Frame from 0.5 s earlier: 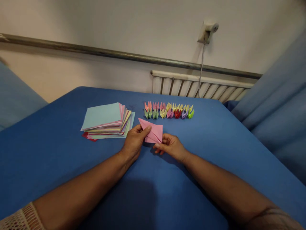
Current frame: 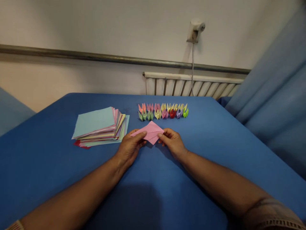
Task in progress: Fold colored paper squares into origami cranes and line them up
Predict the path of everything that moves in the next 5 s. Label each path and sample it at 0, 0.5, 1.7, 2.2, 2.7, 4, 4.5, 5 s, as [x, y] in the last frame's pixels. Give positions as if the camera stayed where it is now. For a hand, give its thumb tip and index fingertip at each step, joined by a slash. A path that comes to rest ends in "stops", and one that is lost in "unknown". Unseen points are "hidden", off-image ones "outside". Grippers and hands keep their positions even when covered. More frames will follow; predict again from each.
partly folded pink origami paper: [151, 132] [151, 133] [155, 146] stops
left hand: [148, 132]/[144, 133] [148, 132]/[145, 133] [156, 149]/[156, 145] [155, 151]/[154, 146] [155, 150]/[155, 146] [155, 149]/[154, 148] [156, 149]/[157, 147] [156, 145]/[155, 147]
right hand: [158, 134]/[160, 136] [161, 133]/[159, 137] [169, 154]/[160, 151] [169, 155]/[160, 151] [169, 154]/[162, 146] [168, 157]/[160, 148] [168, 158]/[160, 150] [168, 159]/[161, 147]

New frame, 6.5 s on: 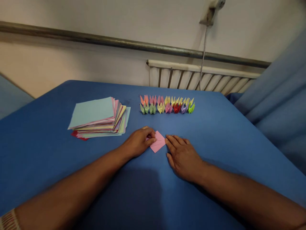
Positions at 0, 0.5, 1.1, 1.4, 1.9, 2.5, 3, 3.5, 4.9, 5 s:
left hand: [156, 139]/[156, 139] [150, 142]/[153, 144] [139, 141]/[145, 135] [142, 149]/[153, 144] [141, 153]/[149, 148] [153, 149]/[153, 151] [156, 154]/[154, 151] [154, 137]/[152, 137] [157, 151]/[161, 145] [157, 149]/[160, 145]
right hand: [168, 154]/[164, 139] [165, 155]/[159, 145] [158, 154]/[158, 145] [159, 155]/[157, 145] [160, 153]/[158, 144] [162, 154]/[157, 142] [162, 153]/[157, 141] [162, 141]/[159, 137] [168, 141]/[168, 131] [168, 143]/[167, 136]

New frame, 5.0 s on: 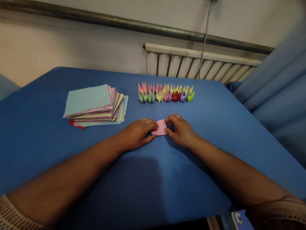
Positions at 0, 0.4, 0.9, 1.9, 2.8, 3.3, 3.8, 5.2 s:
partly folded pink origami paper: [160, 128] [159, 127] [158, 127] [161, 128] [155, 130] [154, 128] [152, 129] [155, 128]
left hand: [155, 136]/[159, 132] [155, 130]/[154, 132] [155, 130]/[151, 130] [154, 133]/[158, 132] [152, 132]/[153, 133] [150, 134]/[150, 136] [144, 136]/[144, 138] [150, 135]/[151, 132]
right hand: [166, 130]/[165, 124] [165, 132]/[167, 134] [166, 132]/[168, 134] [167, 126]/[159, 120] [161, 137]/[155, 134] [158, 131]/[159, 133] [157, 130]/[159, 131] [158, 129]/[160, 130]

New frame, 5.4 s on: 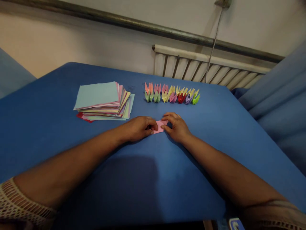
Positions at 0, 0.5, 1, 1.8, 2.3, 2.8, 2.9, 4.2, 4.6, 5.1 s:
partly folded pink origami paper: [160, 127] [159, 126] [158, 133] [157, 132] stops
left hand: [153, 132]/[156, 131] [154, 130]/[155, 129] [151, 127]/[158, 128] [155, 134]/[153, 135] [156, 134]/[152, 133] [153, 129]/[152, 132] [153, 128]/[152, 131] [150, 139]/[156, 131] [151, 140]/[158, 133] [150, 135]/[153, 134]
right hand: [162, 126]/[161, 122] [165, 127]/[162, 125] [164, 133]/[159, 130] [159, 138]/[155, 130] [160, 132]/[158, 132] [159, 128]/[161, 129] [160, 127]/[161, 129] stops

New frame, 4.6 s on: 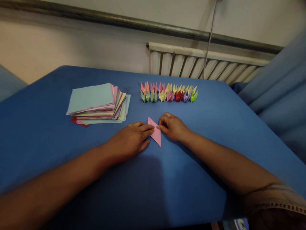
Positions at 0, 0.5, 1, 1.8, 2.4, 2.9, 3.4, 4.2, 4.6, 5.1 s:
partly folded pink origami paper: [155, 132] [154, 131] [154, 131] [156, 128] [159, 114] [158, 120] [156, 118] [155, 115] [156, 116] [153, 114]
left hand: [149, 142]/[156, 134] [148, 136]/[152, 135] [149, 130]/[152, 122] [159, 129]/[154, 131] [159, 118]/[155, 118] [160, 123]/[158, 117] [160, 119]/[157, 116] [156, 116]/[154, 114] [160, 122]/[159, 116] [148, 113]/[147, 111]
right hand: [158, 127]/[161, 127] [159, 127]/[161, 127] [156, 129]/[157, 125] [159, 128]/[159, 129] [159, 116]/[164, 119] [160, 118]/[162, 123] [157, 123]/[162, 122] [163, 111]/[165, 121] [163, 110]/[166, 119] [164, 111]/[164, 117]

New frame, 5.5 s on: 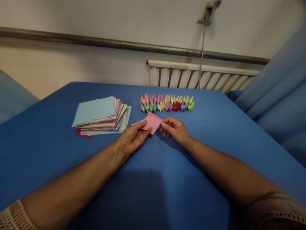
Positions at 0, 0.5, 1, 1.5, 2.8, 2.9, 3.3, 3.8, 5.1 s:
partly folded pink origami paper: [152, 123] [157, 127] [158, 129] [155, 131] [156, 126] [157, 127] [156, 129] [156, 131] [154, 129]
left hand: [147, 122]/[147, 121] [155, 126]/[156, 125] [163, 137]/[155, 118] [154, 129]/[152, 126] [152, 121]/[151, 119] [153, 120]/[152, 119] [154, 126]/[153, 120] [157, 128]/[155, 120] [157, 126]/[154, 122]
right hand: [161, 123]/[162, 126] [159, 127]/[160, 126] [160, 128]/[162, 130] [159, 130]/[159, 130] [163, 125]/[158, 123] [163, 125]/[158, 124] [164, 123]/[161, 120] [159, 125]/[160, 126] [156, 129]/[159, 131]

